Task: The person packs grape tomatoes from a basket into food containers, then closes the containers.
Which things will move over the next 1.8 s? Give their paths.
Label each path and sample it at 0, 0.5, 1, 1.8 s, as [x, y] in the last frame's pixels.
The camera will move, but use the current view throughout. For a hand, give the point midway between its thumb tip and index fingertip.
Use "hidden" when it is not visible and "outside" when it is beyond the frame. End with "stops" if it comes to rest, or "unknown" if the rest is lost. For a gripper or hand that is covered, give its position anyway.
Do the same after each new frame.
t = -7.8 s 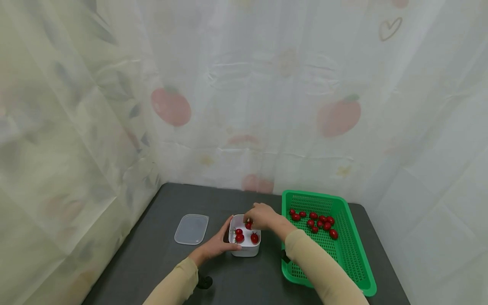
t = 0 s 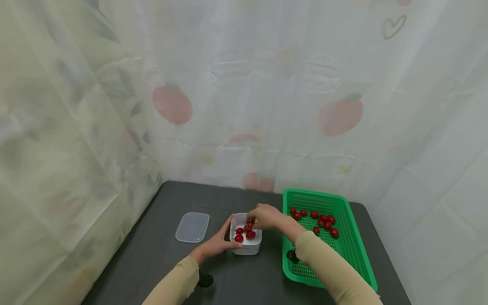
red grape tomato: [251, 223] [248, 231] [247, 237] [245, 242]
right hand: [245, 227] [243, 234] [243, 239] [245, 226]

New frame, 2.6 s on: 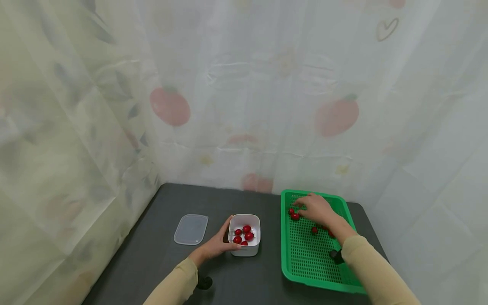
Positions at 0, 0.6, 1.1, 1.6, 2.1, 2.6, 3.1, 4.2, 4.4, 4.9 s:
red grape tomato: [314, 230] [314, 230] [314, 230] [314, 231] [312, 232] [312, 234] [311, 233] [290, 215] [283, 216] [270, 219]
right hand: [291, 210] [308, 218] [311, 226] [310, 232] [309, 235] [308, 237] [308, 237] [285, 217] [277, 218] [264, 221]

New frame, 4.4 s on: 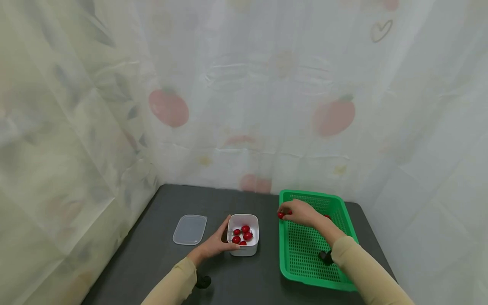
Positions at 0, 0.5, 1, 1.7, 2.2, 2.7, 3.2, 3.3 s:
red grape tomato: [281, 215] [268, 219] [256, 220] [249, 227] [247, 233] [249, 237] [251, 243] [251, 243]
right hand: [275, 217] [262, 221] [251, 223] [243, 230] [243, 234] [244, 237] stops

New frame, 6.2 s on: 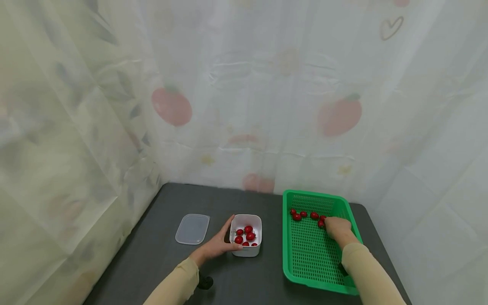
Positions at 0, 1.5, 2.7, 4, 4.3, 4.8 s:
red grape tomato: hidden [321, 238] [307, 225] [264, 213] [257, 217] [251, 224]

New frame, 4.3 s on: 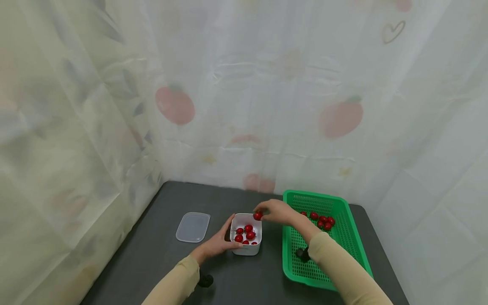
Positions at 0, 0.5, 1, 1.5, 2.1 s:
red grape tomato: [258, 216] [251, 223] [250, 229] [250, 232] [251, 241]
right hand: [252, 217] [246, 224] [244, 230] [245, 234] [248, 222]

